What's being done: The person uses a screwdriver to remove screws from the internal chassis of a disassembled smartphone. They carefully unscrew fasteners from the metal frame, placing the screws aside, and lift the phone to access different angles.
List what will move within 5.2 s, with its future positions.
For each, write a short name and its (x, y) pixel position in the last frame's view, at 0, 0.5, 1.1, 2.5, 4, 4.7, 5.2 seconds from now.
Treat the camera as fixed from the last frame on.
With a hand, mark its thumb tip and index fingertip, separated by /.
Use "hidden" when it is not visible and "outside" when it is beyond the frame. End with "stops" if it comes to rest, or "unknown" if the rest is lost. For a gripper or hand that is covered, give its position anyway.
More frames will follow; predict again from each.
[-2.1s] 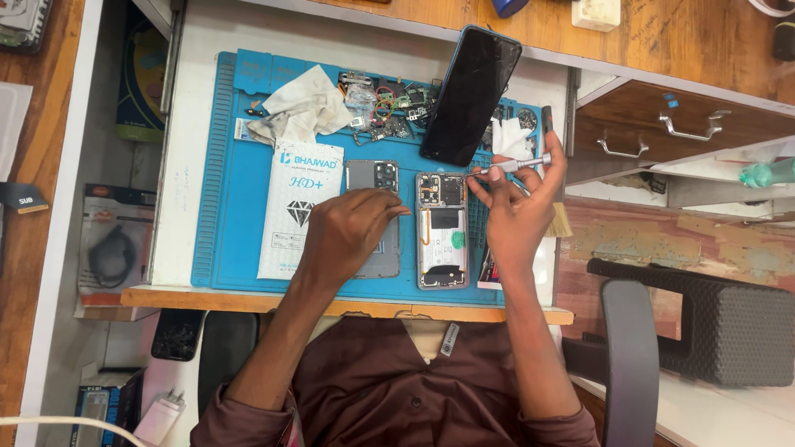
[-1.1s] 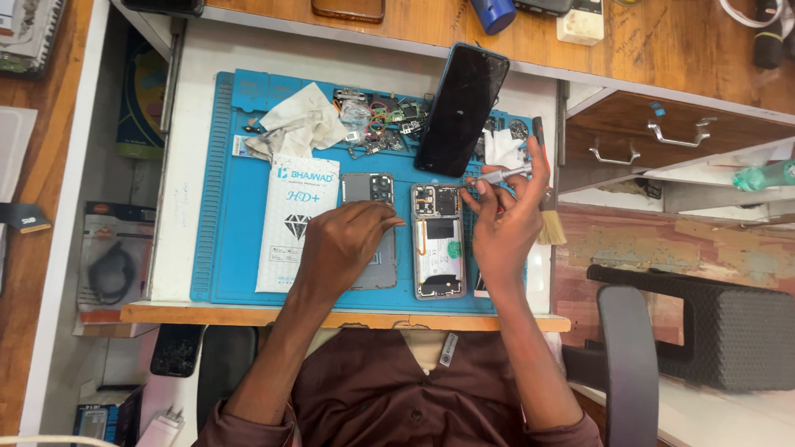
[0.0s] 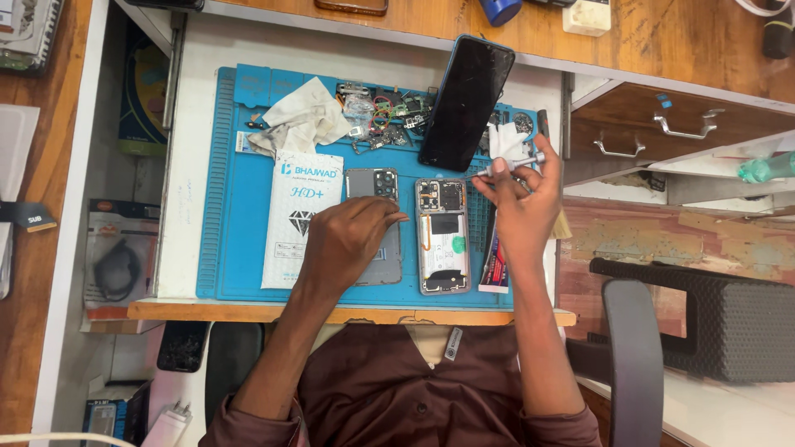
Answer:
silver precision screwdriver: (512, 165) (508, 166) (504, 167) (487, 171) (487, 169) (480, 174) (445, 200)
right hand: (500, 161)/(537, 134) (497, 165)/(539, 131) (494, 170)/(535, 127) (489, 175)/(498, 133) (484, 182)/(502, 132) (477, 180)/(496, 136) (435, 207)/(478, 159)

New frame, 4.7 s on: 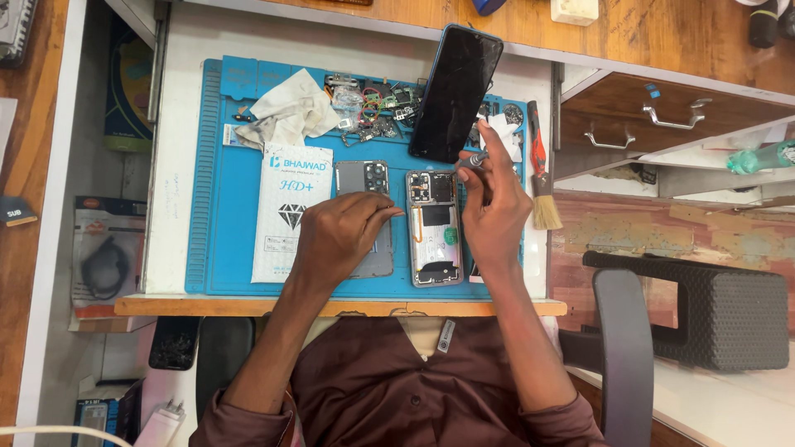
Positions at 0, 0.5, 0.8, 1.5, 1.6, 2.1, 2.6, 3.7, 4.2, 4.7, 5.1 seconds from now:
silver precision screwdriver: (472, 163) (437, 190) (438, 189) (437, 192) (437, 192) (456, 181) (459, 156) (454, 157) (426, 165) stops
right hand: (470, 169)/(488, 124) (427, 196)/(470, 148) (425, 198)/(465, 149) (425, 200)/(467, 151) (424, 199)/(464, 151) (442, 189)/(492, 140) (443, 164)/(483, 123) (438, 164)/(480, 119) (437, 178)/(424, 134) (434, 173)/(427, 131) (435, 174)/(420, 131)

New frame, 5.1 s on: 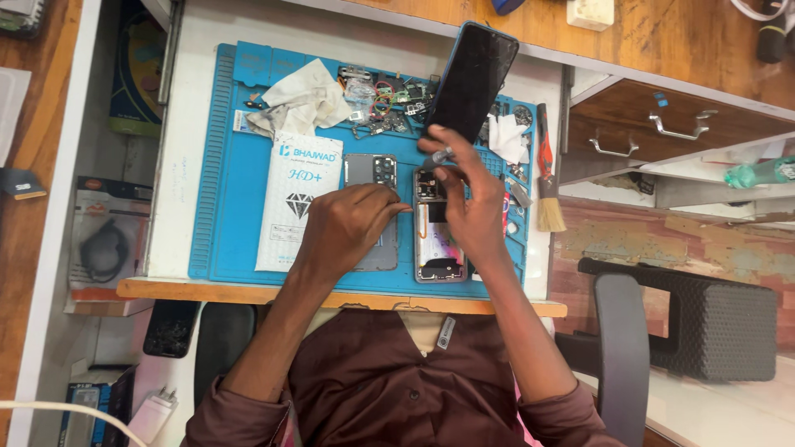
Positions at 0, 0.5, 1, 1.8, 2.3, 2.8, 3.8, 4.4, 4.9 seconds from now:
silver precision screwdriver: (439, 156) (437, 154) (438, 153) (439, 157) (433, 157) (439, 155) (444, 171) (440, 172) (477, 160)
left hand: (406, 209)/(390, 205) (412, 225)/(399, 217) (408, 224)/(394, 216) (405, 216)/(392, 208) stops
right hand: (446, 170)/(435, 127) (437, 162)/(433, 123) (437, 163)/(436, 125) (446, 175)/(438, 124) (444, 168)/(429, 121) (437, 165)/(441, 119) (434, 182)/(470, 127) (429, 186)/(462, 127) (461, 162)/(501, 126)

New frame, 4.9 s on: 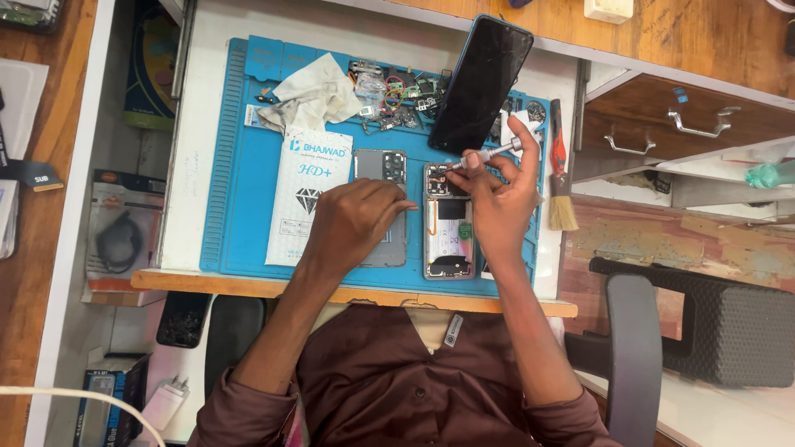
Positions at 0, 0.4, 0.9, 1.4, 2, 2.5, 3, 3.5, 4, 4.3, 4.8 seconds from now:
silver precision screwdriver: (484, 155) (473, 155) (472, 154) (472, 154) (471, 149) (468, 148) (470, 146) (468, 145) (448, 158) stops
right hand: (469, 157)/(509, 120) (461, 155)/(498, 121) (457, 157)/(500, 116) (455, 158)/(497, 116) (452, 144)/(491, 113) (447, 144)/(489, 110) (449, 144)/(489, 110) (446, 148)/(487, 109) (454, 170)/(447, 129) (450, 174)/(441, 133) (453, 169)/(453, 128)

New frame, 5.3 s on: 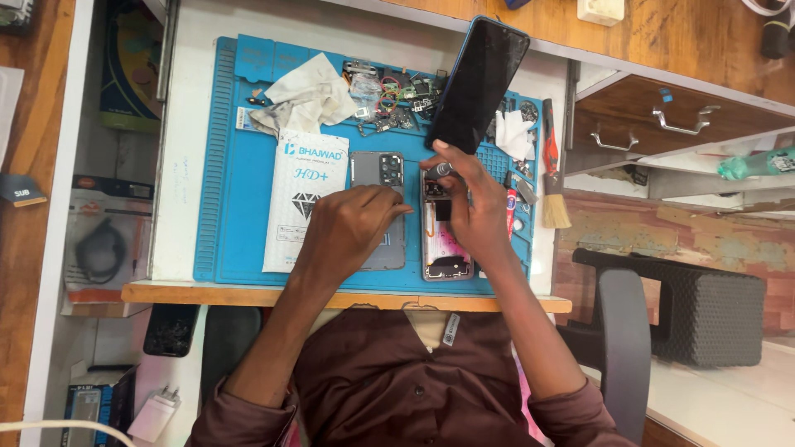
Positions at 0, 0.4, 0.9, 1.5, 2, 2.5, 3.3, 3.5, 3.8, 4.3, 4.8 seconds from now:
silver precision screwdriver: (441, 170) (451, 163) (455, 165) (454, 193) (457, 194) (527, 165) (520, 168) (520, 168) (521, 170) (519, 170) (500, 175)
right hand: (449, 177)/(440, 139) (457, 171)/(458, 130) (451, 173)/(465, 129) (442, 202)/(488, 155) (445, 200)/(491, 154) (508, 165)/(569, 135) (497, 172)/(560, 135) (497, 174)/(560, 135) (498, 175)/(560, 136) (499, 178)/(557, 137) (500, 182)/(513, 144)

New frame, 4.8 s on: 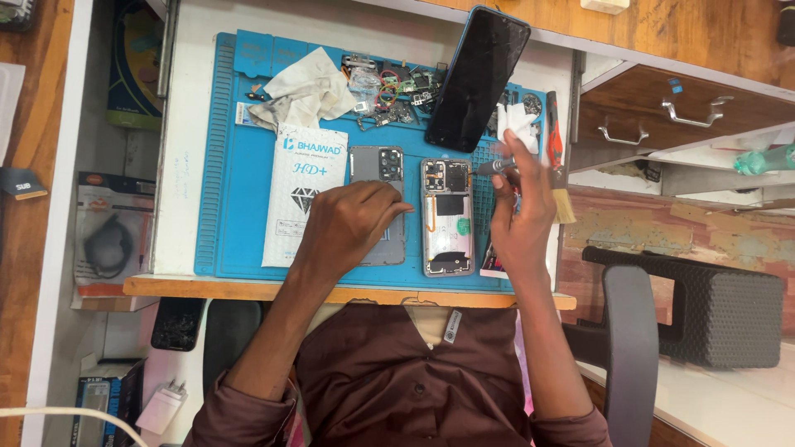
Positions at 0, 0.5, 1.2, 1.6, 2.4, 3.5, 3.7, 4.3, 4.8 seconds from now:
silver precision screwdriver: (497, 165) (493, 161) (489, 163) (495, 159) (414, 174) (412, 162) (435, 159) (432, 161) (445, 160)
left hand: (409, 210)/(392, 205) (405, 208)/(393, 202) (364, 165)/(352, 161) (336, 156)/(343, 150) (340, 148)/(340, 148) (366, 172)/(362, 166) (371, 181)/(372, 172) (383, 188)/(378, 177) (383, 187)/(382, 175)
right hand: (497, 173)/(509, 134) (489, 171)/(508, 126) (492, 170)/(501, 126) (488, 166)/(508, 125) (410, 181)/(438, 130) (408, 170)/(442, 120) (428, 170)/(465, 119) (427, 172)/(463, 121) (442, 169)/(476, 124)

